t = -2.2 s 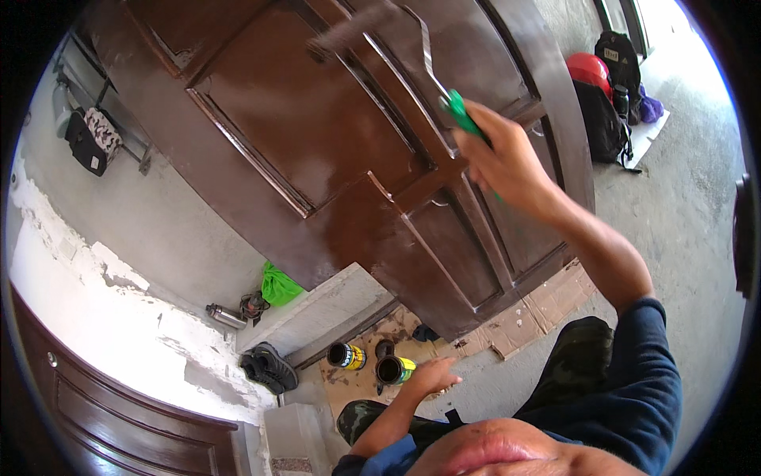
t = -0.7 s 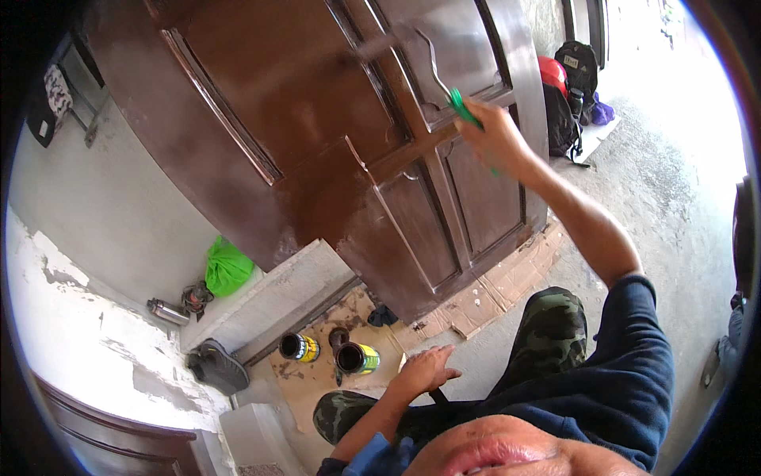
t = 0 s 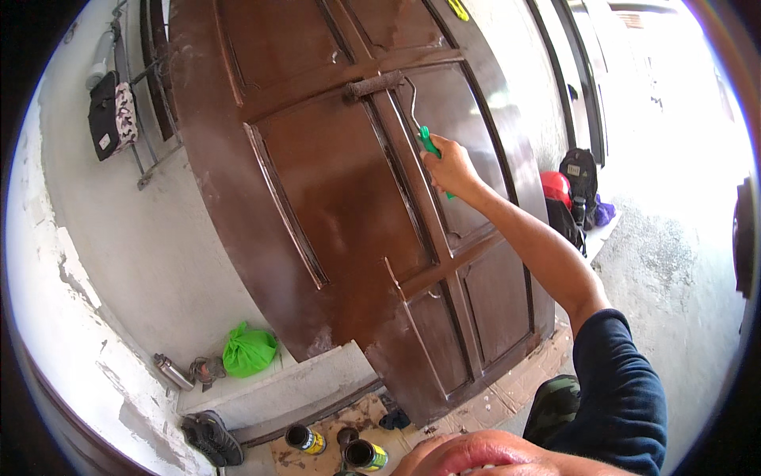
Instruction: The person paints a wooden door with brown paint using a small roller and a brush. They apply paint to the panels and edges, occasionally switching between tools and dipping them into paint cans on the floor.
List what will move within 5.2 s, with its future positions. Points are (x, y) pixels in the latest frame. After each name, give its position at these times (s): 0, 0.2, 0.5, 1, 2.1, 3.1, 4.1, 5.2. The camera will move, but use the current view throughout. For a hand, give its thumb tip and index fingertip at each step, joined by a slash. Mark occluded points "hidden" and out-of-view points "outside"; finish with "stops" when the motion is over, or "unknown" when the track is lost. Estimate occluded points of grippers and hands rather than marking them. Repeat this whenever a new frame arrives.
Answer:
small paint roller with green handle: (421, 131) (447, 186) (487, 307) (275, 414) (231, 438) (233, 428) (253, 416) (259, 432)
paintbrush with dark green handle: (345, 452) (345, 452) (345, 452) (345, 452) (345, 452) (355, 446) (364, 446) (379, 434)
left hand: (469, 455)/(461, 434) (468, 452)/(460, 432) (466, 434)/(456, 409) (287, 416)/(298, 411) (249, 440)/(251, 442) (252, 428)/(251, 427) (267, 414)/(267, 409) (258, 433)/(271, 421)
right hand: (427, 158)/(424, 152) (453, 215)/(452, 203) (487, 333)/(484, 314) (338, 438)/(324, 399) (348, 472)/(347, 468) (357, 448)/(355, 447) (376, 450)/(372, 453) (383, 437)/(378, 435)

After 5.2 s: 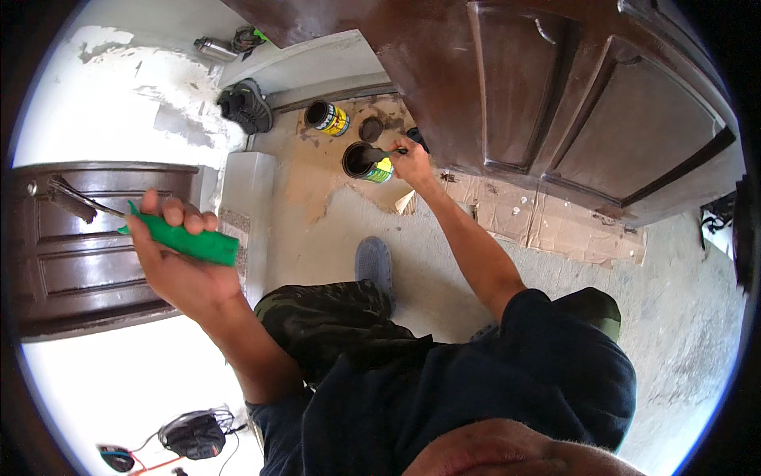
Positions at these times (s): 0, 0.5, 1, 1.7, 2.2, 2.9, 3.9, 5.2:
small paint roller with green handle: (128, 218) (116, 169) (185, 151) (233, 121) (243, 111) (252, 102) (246, 108) (230, 120)
paintbrush with dark green handle: (385, 154) (414, 182) (676, 158) hidden hidden hidden hidden hidden
left hand: (128, 218)/(151, 189) (113, 183)/(143, 126) (210, 132)/(215, 141) (244, 110)/(257, 110) (252, 98)/(266, 99) (263, 91)/(278, 93) (256, 96)/(271, 95) (239, 106)/(254, 107)
right hand: (393, 156)/(390, 151) (446, 151)/(438, 162) (717, 173)/(699, 156) unknown

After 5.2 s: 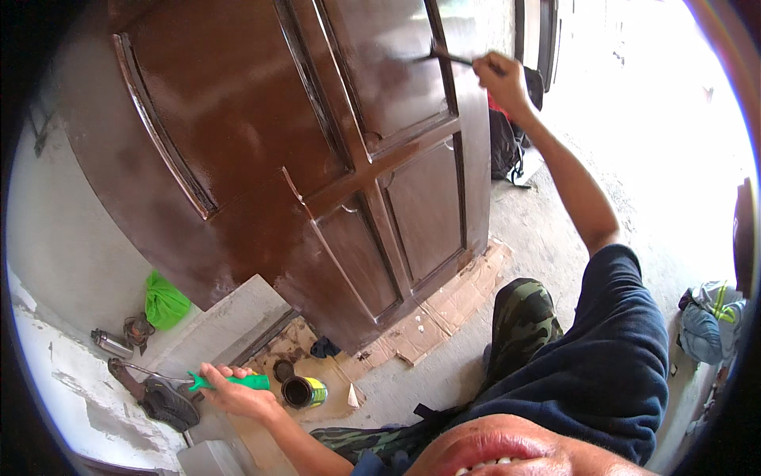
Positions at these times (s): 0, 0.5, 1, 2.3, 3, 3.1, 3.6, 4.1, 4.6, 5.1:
paintbrush with dark green handle: (454, 58) (453, 48) (452, 38) (472, 103) (463, 112) (461, 96) (463, 96) (464, 95) (465, 95) (440, 134)
right hand: (476, 62)/(477, 68) (476, 29)/(473, 36) (465, 24)/(468, 35) (487, 105)/(484, 111) (471, 87)/(477, 98) (472, 79)/(479, 89) (469, 44)/(473, 53) outside (474, 100)/(478, 103) (456, 125)/(451, 135)

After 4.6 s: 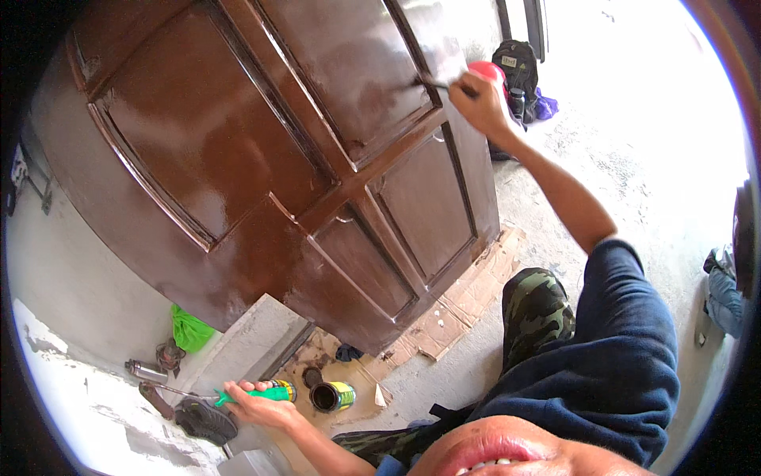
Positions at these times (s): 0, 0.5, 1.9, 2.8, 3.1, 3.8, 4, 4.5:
small paint roller with green handle: (220, 399) (222, 394) (220, 401) (221, 390) stops
paintbrush with dark green handle: (442, 84) (421, 130) (433, 107) (304, 15) (287, 2) outside hidden hidden
right hand: (452, 88)/(458, 90) (436, 118)/(433, 129) (438, 85)/(440, 100) outside/(322, 5) outside outside outside outside

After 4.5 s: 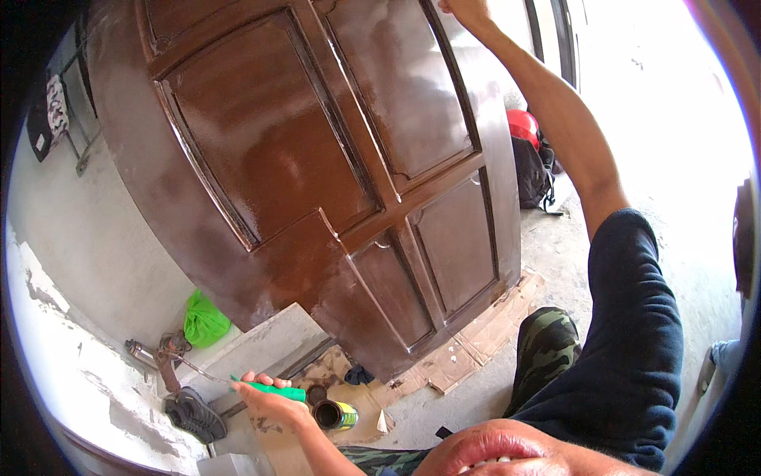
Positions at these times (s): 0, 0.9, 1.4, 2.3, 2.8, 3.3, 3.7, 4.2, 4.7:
small paint roller with green handle: (232, 382) (236, 381) (238, 380) (226, 391) (206, 427) (218, 417) (269, 335) (365, 57) (448, 236)
paintbrush with dark green handle: hidden (454, 168) (463, 176) (391, 328) (348, 381) (331, 390) stops
left hand: (229, 385)/(250, 375) (229, 383)/(250, 373) (232, 384)/(252, 373) (226, 397)/(243, 379) (204, 430)/(221, 414) (219, 420)/(233, 409) (295, 386)/(289, 365) (410, 363)/(394, 345) (394, 375)/(376, 362)
right hand: outside (459, 159)/(462, 163) (474, 169)/(472, 171) (424, 320)/(415, 319) (354, 385)/(345, 379) (319, 383)/(313, 377) (302, 365)/(283, 321) (376, 82)/(365, 74) (464, 257)/(454, 241)

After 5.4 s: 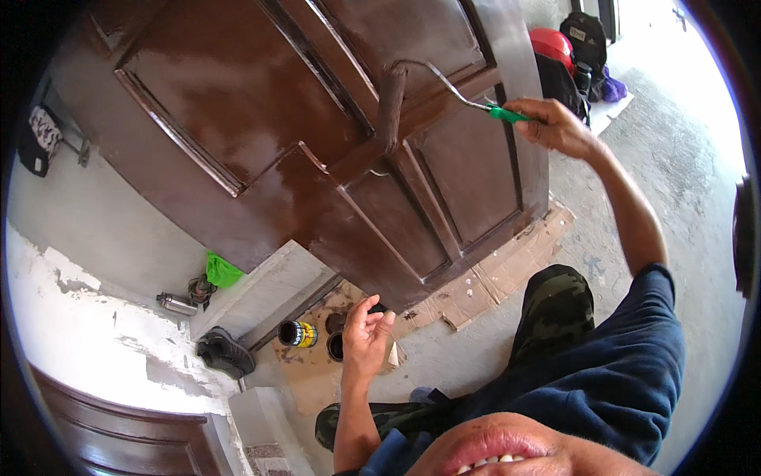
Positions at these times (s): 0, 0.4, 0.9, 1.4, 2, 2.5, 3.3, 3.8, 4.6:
small paint roller with green handle: (490, 109) (548, 58) (473, 109) (553, 80) (494, 108) outside (359, 315) (387, 330) (384, 344)
left hand: (391, 316)/(377, 299) (400, 306)/(384, 288) (416, 292)/(399, 271) (413, 287)/(396, 269) (409, 292)/(392, 274) (414, 297)/(395, 275) (477, 358)/(467, 347) (434, 369)/(432, 356) (428, 376)/(425, 357)
right hand: (514, 125)/(504, 107) (575, 66)/(561, 53) (509, 116)/(493, 100) (576, 91)/(563, 81) (502, 135)/(500, 107) outside (384, 324)/(371, 308) (398, 336)/(392, 323) (396, 349)/(387, 339)

